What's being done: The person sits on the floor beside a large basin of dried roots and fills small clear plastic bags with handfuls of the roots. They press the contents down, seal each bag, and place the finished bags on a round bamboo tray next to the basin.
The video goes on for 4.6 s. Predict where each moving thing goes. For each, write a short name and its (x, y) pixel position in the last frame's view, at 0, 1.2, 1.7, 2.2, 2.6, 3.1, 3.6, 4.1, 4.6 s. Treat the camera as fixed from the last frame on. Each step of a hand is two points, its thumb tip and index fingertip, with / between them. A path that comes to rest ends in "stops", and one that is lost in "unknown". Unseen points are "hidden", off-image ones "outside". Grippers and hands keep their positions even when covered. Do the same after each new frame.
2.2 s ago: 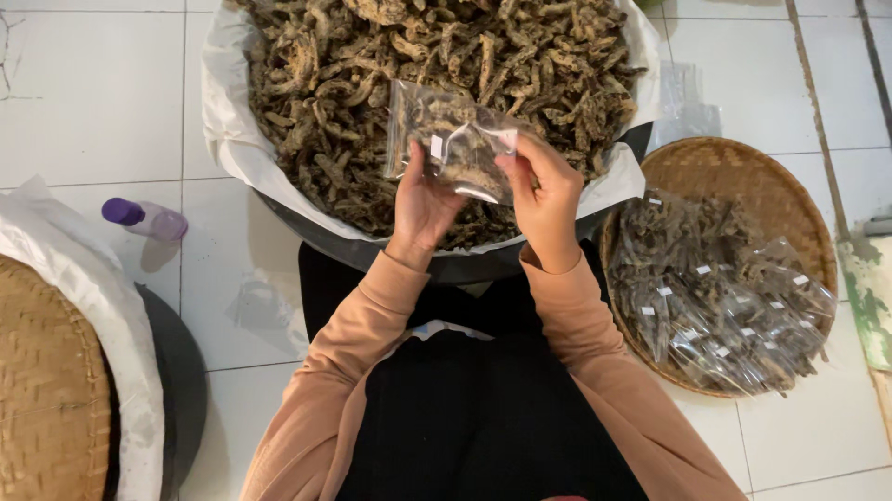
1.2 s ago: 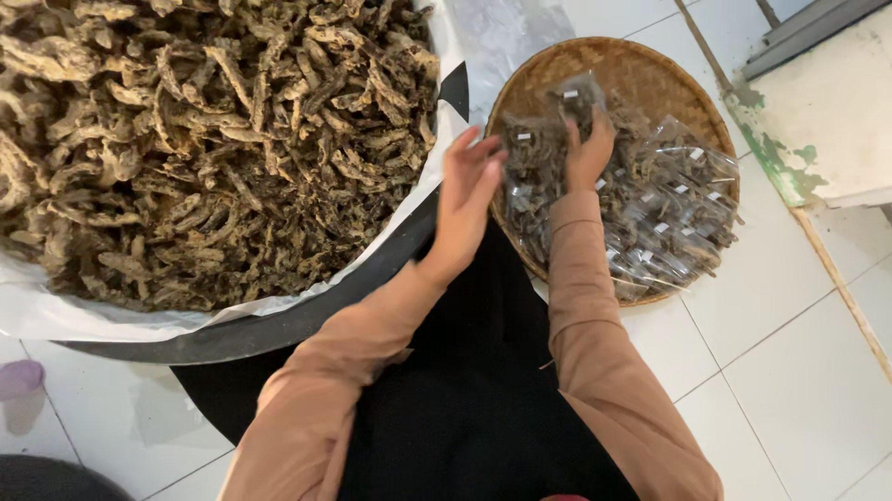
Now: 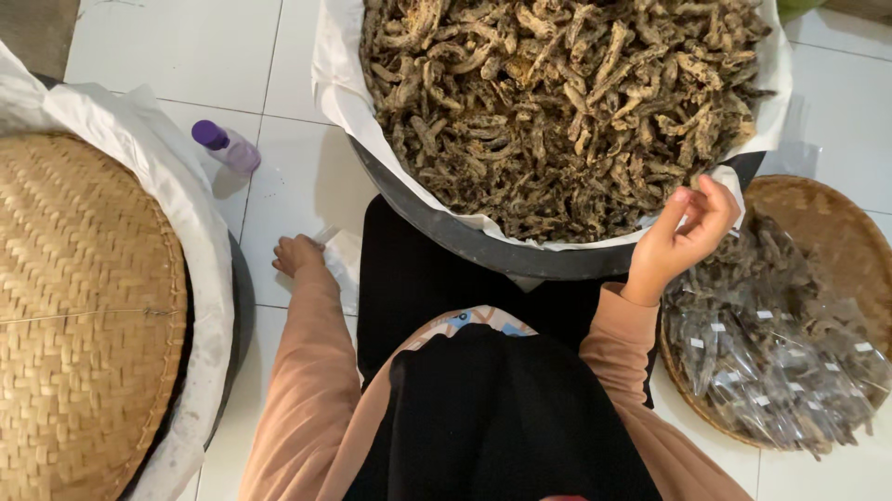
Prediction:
clear plastic bag of dried roots: (334, 253) (519, 190) (522, 215) (496, 187) (476, 107) (539, 126) (504, 180) (438, 109) (485, 110)
handful of dried roots: hidden hidden hidden hidden hidden hidden hidden (605, 63) (579, 48)
left hand: (319, 245)/(310, 238) (524, 276)/(531, 242) (477, 243)/(484, 193) (493, 162)/(466, 178) (508, 154)/(488, 163) (528, 224)/(539, 182) (525, 194)/(492, 103) (354, 106)/(381, 95) (410, 113)/(454, 110)
right hand: (686, 191)/(705, 180) (571, 150)/(578, 123) (560, 180)/(580, 139) (578, 216)/(629, 155) (526, 221)/(520, 184) (545, 187)/(566, 136) (472, 189)/(478, 126) (543, 117)/(594, 17) (568, 73)/(585, 38)

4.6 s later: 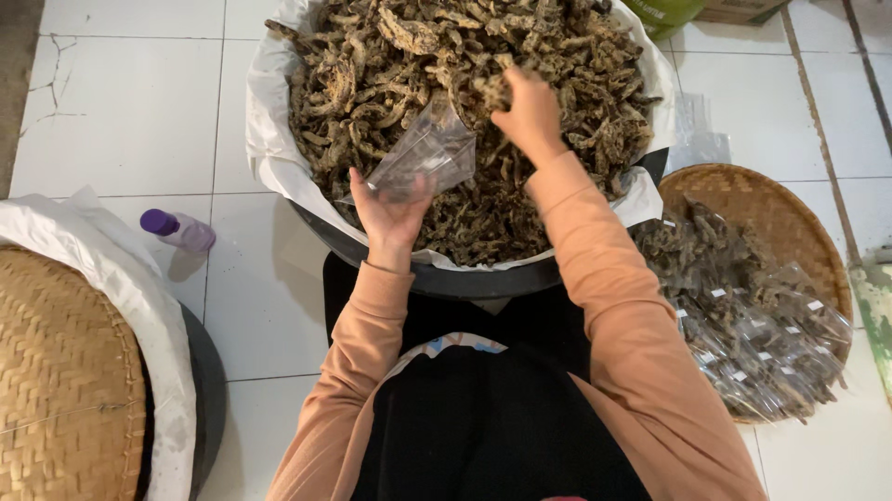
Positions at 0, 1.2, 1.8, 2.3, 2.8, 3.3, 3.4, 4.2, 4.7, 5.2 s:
clear plastic bag of dried roots: (422, 156) (430, 136) (430, 133) (434, 142) (444, 143) (413, 145) (406, 141) (403, 122) (391, 116) (412, 137)
handful of dried roots: (493, 89) (495, 84) (565, 42) (483, 108) hidden hidden hidden hidden hidden hidden
handful of dried roots: hidden hidden hidden hidden hidden hidden (485, 142) (475, 156) (443, 130) hidden
left hand: (353, 170)/(395, 160) (371, 157)/(408, 133) (364, 173)/(410, 138) (368, 169)/(417, 142) (374, 162)/(424, 134) (371, 145)/(389, 125) (366, 139)/(391, 119) (379, 139)/(400, 120) (333, 119)/(352, 99) (355, 136)/(377, 113)
right hand: (489, 112)/(497, 80) (476, 107)/(498, 66) (550, 42)/(581, 20) (475, 139)/(474, 112) (479, 111)/(466, 99) (473, 174)/(471, 136) (471, 151)/(466, 129) (451, 161)/(461, 130) (449, 172)/(442, 157) (446, 138)/(433, 124)

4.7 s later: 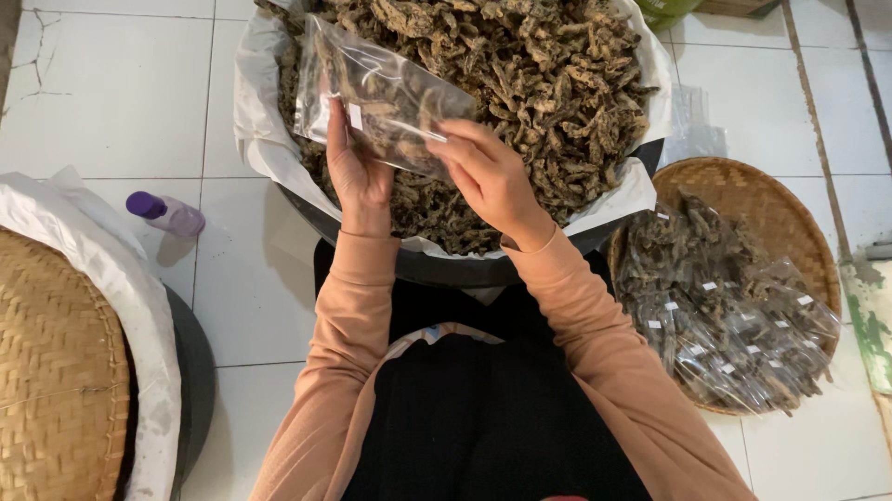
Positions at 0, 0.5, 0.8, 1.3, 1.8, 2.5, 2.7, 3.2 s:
clear plastic bag of dried roots: (383, 100) (406, 123) (376, 124) (410, 128) (448, 131) (741, 174) (771, 212) (795, 311)
handful of dried roots: hidden hidden (489, 118) (518, 90) (479, 133) hidden hidden hidden
left hand: (324, 102)/(344, 83) (347, 121)/(370, 98) (315, 142)/(335, 113) (353, 144)/(372, 118) (392, 135)/(416, 113) (698, 158)/(712, 173) (604, 226)/(571, 220) (606, 229)/(595, 234)
right hand: (440, 158)/(434, 143) (439, 123)/(426, 108) (442, 155)/(468, 102) (513, 96)/(542, 84) (499, 144)/(500, 132) (733, 214)/(792, 175) (752, 222)/(812, 200) (767, 437)/(787, 454)

